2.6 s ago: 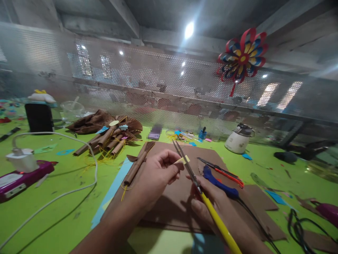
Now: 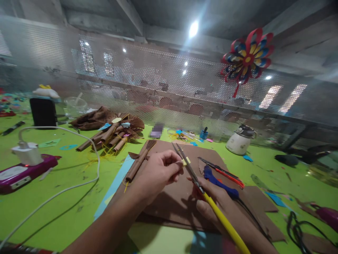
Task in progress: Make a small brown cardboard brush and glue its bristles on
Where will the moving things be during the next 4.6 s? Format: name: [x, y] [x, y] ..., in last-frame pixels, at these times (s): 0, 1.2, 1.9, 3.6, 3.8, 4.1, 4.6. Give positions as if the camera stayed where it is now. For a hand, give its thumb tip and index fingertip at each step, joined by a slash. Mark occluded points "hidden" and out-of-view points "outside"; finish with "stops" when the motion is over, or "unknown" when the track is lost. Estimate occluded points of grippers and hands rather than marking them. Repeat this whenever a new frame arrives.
small yellow paper strip: [185, 162] [185, 161] [185, 161] [183, 163] [181, 165] [176, 170] [176, 172]
right hand: [199, 205]/[194, 183] [196, 200]/[189, 182] stops

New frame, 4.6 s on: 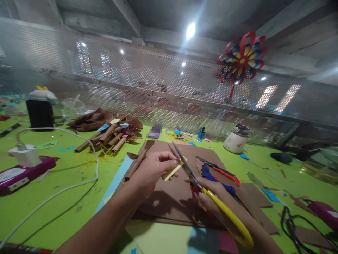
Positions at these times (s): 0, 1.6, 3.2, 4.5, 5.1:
small yellow paper strip: [174, 170] [182, 174] [186, 172] stops

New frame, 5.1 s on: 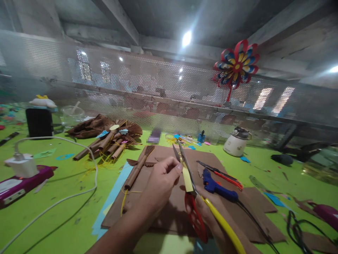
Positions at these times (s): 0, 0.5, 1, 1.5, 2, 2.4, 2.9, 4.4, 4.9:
scissors with yellow and red handles: [196, 193] [196, 194] [196, 192] [196, 193] [204, 180] [217, 178] [218, 176] [202, 193] [204, 182]
small yellow paper strip: [187, 178] [187, 178] [188, 177] [189, 177] [189, 183] [194, 209] [192, 195] [182, 167] [182, 166]
left hand: [184, 165]/[179, 176] [185, 165]/[180, 175] [185, 165]/[180, 175] [185, 165]/[180, 175] [189, 173]/[187, 180] [196, 199]/[197, 202] [206, 188]/[199, 192] [185, 166]/[185, 170] [184, 168]/[186, 168]
right hand: [192, 204]/[185, 193] [192, 202]/[184, 189] [195, 199]/[187, 200] [193, 193]/[186, 203] [202, 183]/[193, 182] [206, 189]/[202, 171] [207, 182]/[203, 170] [198, 203]/[190, 192] [198, 185]/[193, 180]

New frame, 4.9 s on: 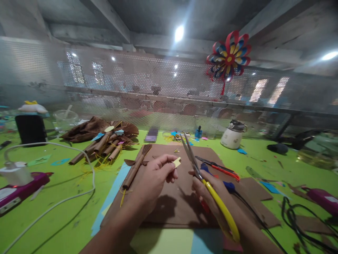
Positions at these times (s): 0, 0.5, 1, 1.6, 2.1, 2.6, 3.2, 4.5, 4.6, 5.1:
scissors with yellow and red handles: [199, 176] [211, 172] [218, 171] [214, 169] [196, 189] stops
small yellow paper strip: [176, 163] [184, 164] [193, 176] [190, 170] [173, 155] [176, 159] stops
left hand: [178, 164]/[180, 164] [185, 165]/[183, 171] [196, 177]/[194, 182] [194, 172]/[190, 179] [174, 157]/[173, 164] [178, 161]/[179, 166] [179, 161]/[182, 165] [180, 161]/[183, 164] stops
right hand: [193, 180]/[189, 176] [203, 174]/[196, 168] [204, 176]/[203, 160] [202, 174]/[200, 162] [190, 200]/[182, 182] [190, 197]/[181, 188] [192, 195]/[182, 182] [190, 196]/[181, 188] [191, 195]/[182, 187] [192, 194]/[182, 185]

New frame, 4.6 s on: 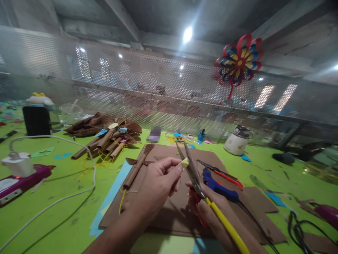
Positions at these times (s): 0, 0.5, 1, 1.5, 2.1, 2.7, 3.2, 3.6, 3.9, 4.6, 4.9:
left hand: [187, 166]/[189, 169] [187, 166]/[189, 167] [186, 165]/[189, 169] [185, 165]/[187, 172] [184, 165]/[186, 174] [183, 165]/[184, 173] [182, 162]/[182, 167] [183, 165]/[184, 170] stops
right hand: [197, 203]/[186, 193] [198, 203]/[186, 190] [199, 205]/[186, 190] [198, 204]/[186, 192] [197, 200]/[187, 190] [197, 204]/[187, 194] [200, 196]/[190, 186] [196, 204]/[186, 188] [195, 205]/[186, 194] [194, 207]/[189, 197] [195, 209]/[190, 200]

